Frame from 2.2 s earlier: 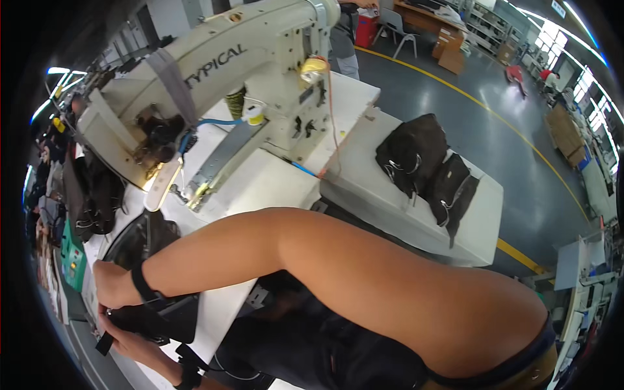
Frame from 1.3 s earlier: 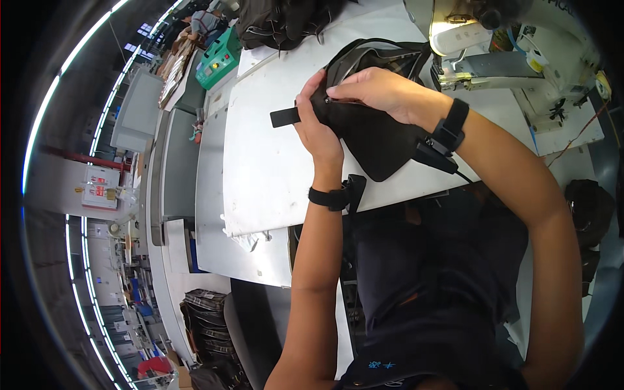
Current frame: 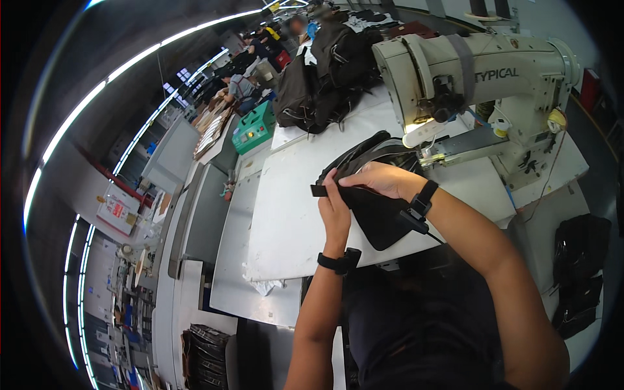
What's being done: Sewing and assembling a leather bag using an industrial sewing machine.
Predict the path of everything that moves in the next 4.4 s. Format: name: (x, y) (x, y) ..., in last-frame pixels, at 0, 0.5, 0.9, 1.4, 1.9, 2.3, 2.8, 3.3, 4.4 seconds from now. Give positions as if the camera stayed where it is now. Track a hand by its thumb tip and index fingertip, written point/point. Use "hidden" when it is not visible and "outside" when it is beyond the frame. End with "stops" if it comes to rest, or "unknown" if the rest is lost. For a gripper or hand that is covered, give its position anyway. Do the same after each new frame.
dark zippered bag with plaid lining: (375, 190) (382, 188) (374, 192) (381, 192) (405, 194) (424, 184) (436, 181) (441, 178) (450, 180)
left hand: (328, 179)/(337, 170) (344, 166)/(340, 158) (324, 171)/(335, 168) (327, 173)/(338, 169) (361, 164)/(374, 162) (406, 150)/(407, 143) (386, 145)/(400, 134) (400, 150)/(409, 136) (410, 159)/(407, 157)
right hand: (343, 182)/(341, 186) (350, 175)/(357, 179) (333, 176)/(330, 178) (362, 189)/(372, 192) (400, 181)/(405, 184) (430, 168)/(433, 169) (442, 164)/(446, 168) (450, 163)/(452, 164) (430, 155)/(429, 153)

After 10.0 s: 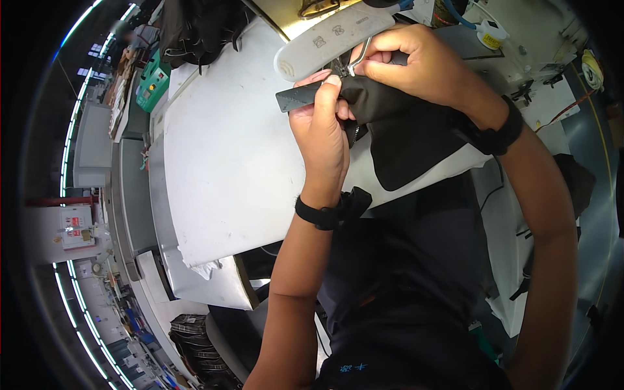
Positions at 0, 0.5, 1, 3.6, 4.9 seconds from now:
right hand: (365, 69)/(362, 66) (363, 68)/(361, 64) (363, 63)/(377, 64) (547, 82)/(550, 62) (366, 59)/(361, 56)

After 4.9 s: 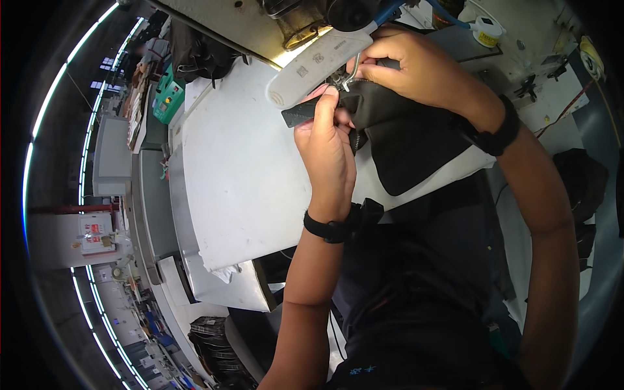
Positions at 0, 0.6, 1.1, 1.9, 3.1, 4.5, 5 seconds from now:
dark zippered bag with plaid lining: (400, 115) (398, 115) (402, 117) (404, 112) (403, 112) (389, 122) (385, 128)
left hand: (330, 91)/(330, 85) (328, 88)/(332, 84) (326, 89)/(332, 84) (325, 93)/(332, 91) (324, 86)/(329, 78) (356, 128)/(324, 71) (356, 113)/(321, 79)
right hand: (364, 71)/(360, 68) (361, 67)/(358, 67) (358, 70)/(361, 65) (362, 64)/(360, 59) (406, 67)/(392, 51) (409, 86)/(388, 72) (377, 81)/(378, 78)

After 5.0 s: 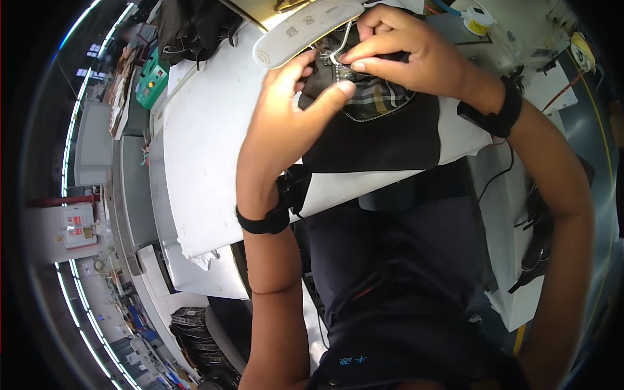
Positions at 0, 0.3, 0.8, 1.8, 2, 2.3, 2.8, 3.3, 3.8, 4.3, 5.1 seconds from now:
left hand: (341, 90)/(308, 57) (323, 77)/(310, 65) (321, 70)/(333, 60) (333, 74)/(334, 69) (328, 73)/(333, 71) (324, 67)/(332, 70) (329, 65)/(337, 69) (336, 73)/(339, 76) (340, 73)/(337, 71) (341, 75)/(338, 70) (342, 81)/(342, 71)
right hand: (364, 57)/(366, 55) (355, 59)/(360, 38) (350, 64)/(348, 41) (349, 74)/(337, 50) (351, 63)/(348, 54) (349, 71)/(343, 53) (351, 64)/(348, 46) (350, 66)/(340, 44) (348, 64)/(337, 42) (346, 63)/(352, 46) (346, 59)/(335, 35)

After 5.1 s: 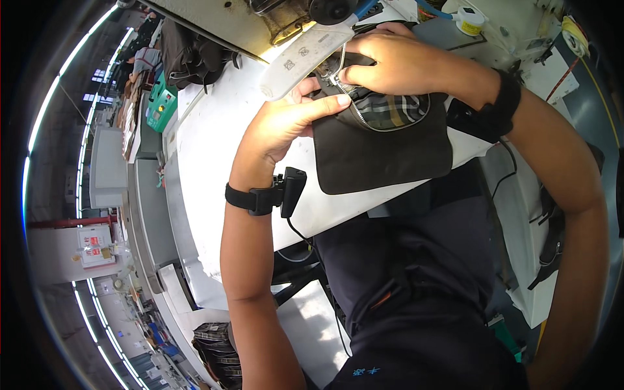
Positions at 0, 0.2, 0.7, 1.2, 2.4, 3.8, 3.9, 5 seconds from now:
dark zippered bag with plaid lining: (380, 117) (380, 118) (381, 115) (369, 119) (380, 111) (357, 169) (357, 168) (368, 155)
left hand: (345, 98)/(345, 87) (344, 98)/(344, 88) (341, 96)/(342, 93) (303, 84)/(300, 76) (354, 95)/(338, 75) (300, 121)/(300, 123) (301, 129)/(296, 126) (339, 116)/(324, 98)
right hand: (347, 76)/(334, 52) (347, 76)/(339, 55) (343, 74)/(338, 55) (327, 52)/(342, 62) (337, 54)/(343, 49) (376, 162)/(405, 173) (376, 164)/(404, 175) (368, 160)/(365, 148)

